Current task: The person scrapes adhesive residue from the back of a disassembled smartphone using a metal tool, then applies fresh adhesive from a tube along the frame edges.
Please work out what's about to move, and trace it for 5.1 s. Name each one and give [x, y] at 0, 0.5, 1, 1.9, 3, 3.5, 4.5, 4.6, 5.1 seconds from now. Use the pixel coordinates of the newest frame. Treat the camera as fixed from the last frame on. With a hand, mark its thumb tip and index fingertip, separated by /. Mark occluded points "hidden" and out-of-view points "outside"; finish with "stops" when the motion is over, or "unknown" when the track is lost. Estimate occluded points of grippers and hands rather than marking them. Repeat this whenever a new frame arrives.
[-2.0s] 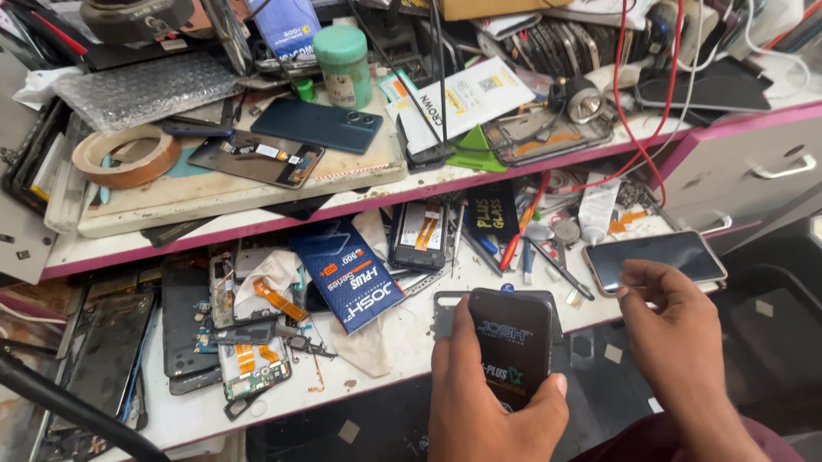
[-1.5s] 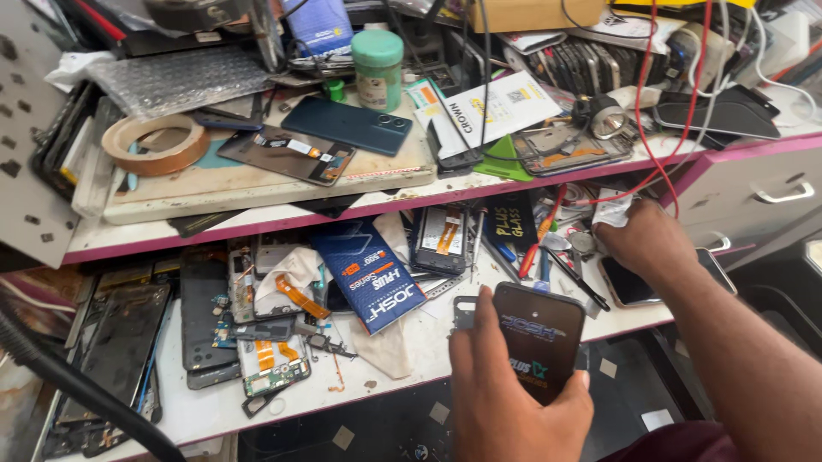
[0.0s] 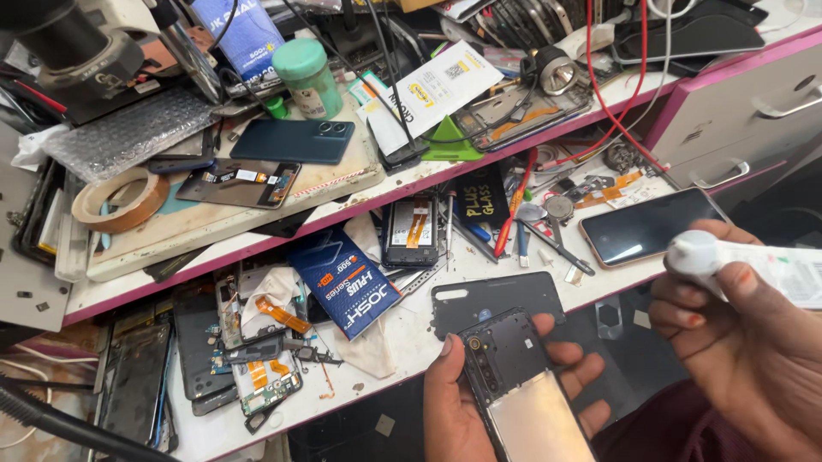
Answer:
black smartphone without back cover: [524, 391] [545, 409] [560, 419] [561, 430] [563, 427] [563, 427] [558, 424] stops
white adhesive tube: [758, 269] [706, 332] [676, 369] [636, 378] [630, 374] [630, 369] [628, 361] stops
left hand: [444, 343]/[538, 323] [472, 345]/[568, 355] [504, 349]/[596, 376] [502, 354]/[588, 397] [503, 350]/[584, 378] [498, 347]/[583, 383] [494, 342]/[579, 371] [493, 343]/[576, 368] [487, 341]/[574, 362]
right hand: [738, 272]/[706, 248] [653, 303]/[626, 288] [607, 323]/[609, 311] [592, 330]/[564, 298] [606, 329]/[570, 295] [606, 329]/[577, 285] [603, 321]/[573, 278] [603, 321]/[573, 277] [607, 318]/[577, 270]

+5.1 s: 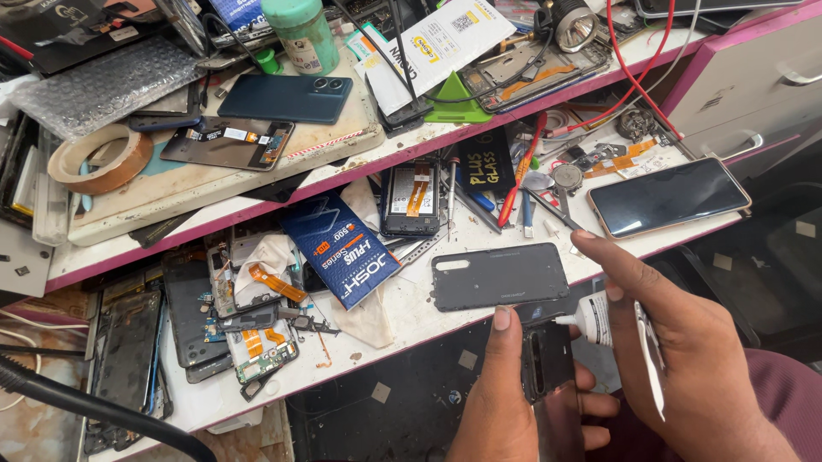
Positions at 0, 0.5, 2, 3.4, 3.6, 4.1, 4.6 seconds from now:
black smartphone without back cover: [554, 393] [553, 391] [532, 378] [537, 381] stops
white adhesive tube: [636, 329] [636, 322] [589, 327] [620, 283] stops
left hand: [488, 312]/[575, 334] [488, 313]/[575, 331] [480, 304]/[557, 320] [467, 305]/[564, 323] [469, 306]/[565, 324] [472, 306]/[569, 324] [468, 305]/[572, 324]
right hand: [614, 290]/[585, 241] [622, 293]/[594, 241] [575, 346]/[584, 320] [602, 294]/[606, 262] [602, 294]/[607, 266] [603, 292]/[611, 265] [606, 288]/[613, 263]

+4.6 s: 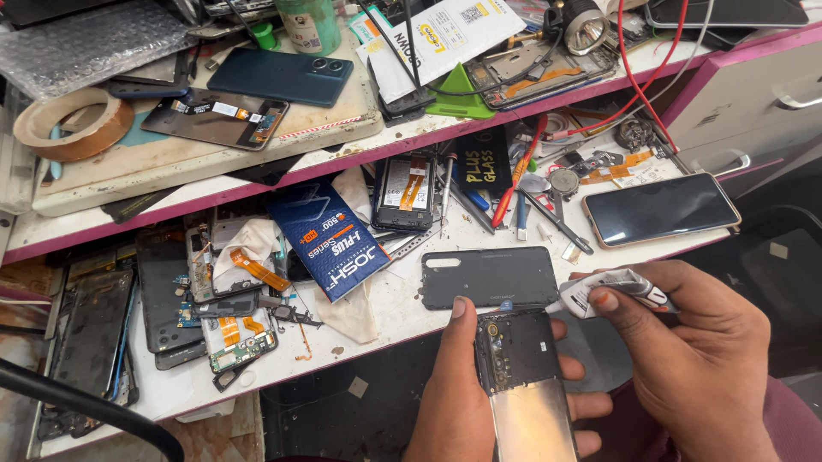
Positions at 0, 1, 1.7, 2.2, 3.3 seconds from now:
left hand: [456, 305]/[559, 329] [453, 302]/[561, 322] [446, 302]/[553, 319] [444, 300]/[553, 316] [440, 301]/[544, 309]

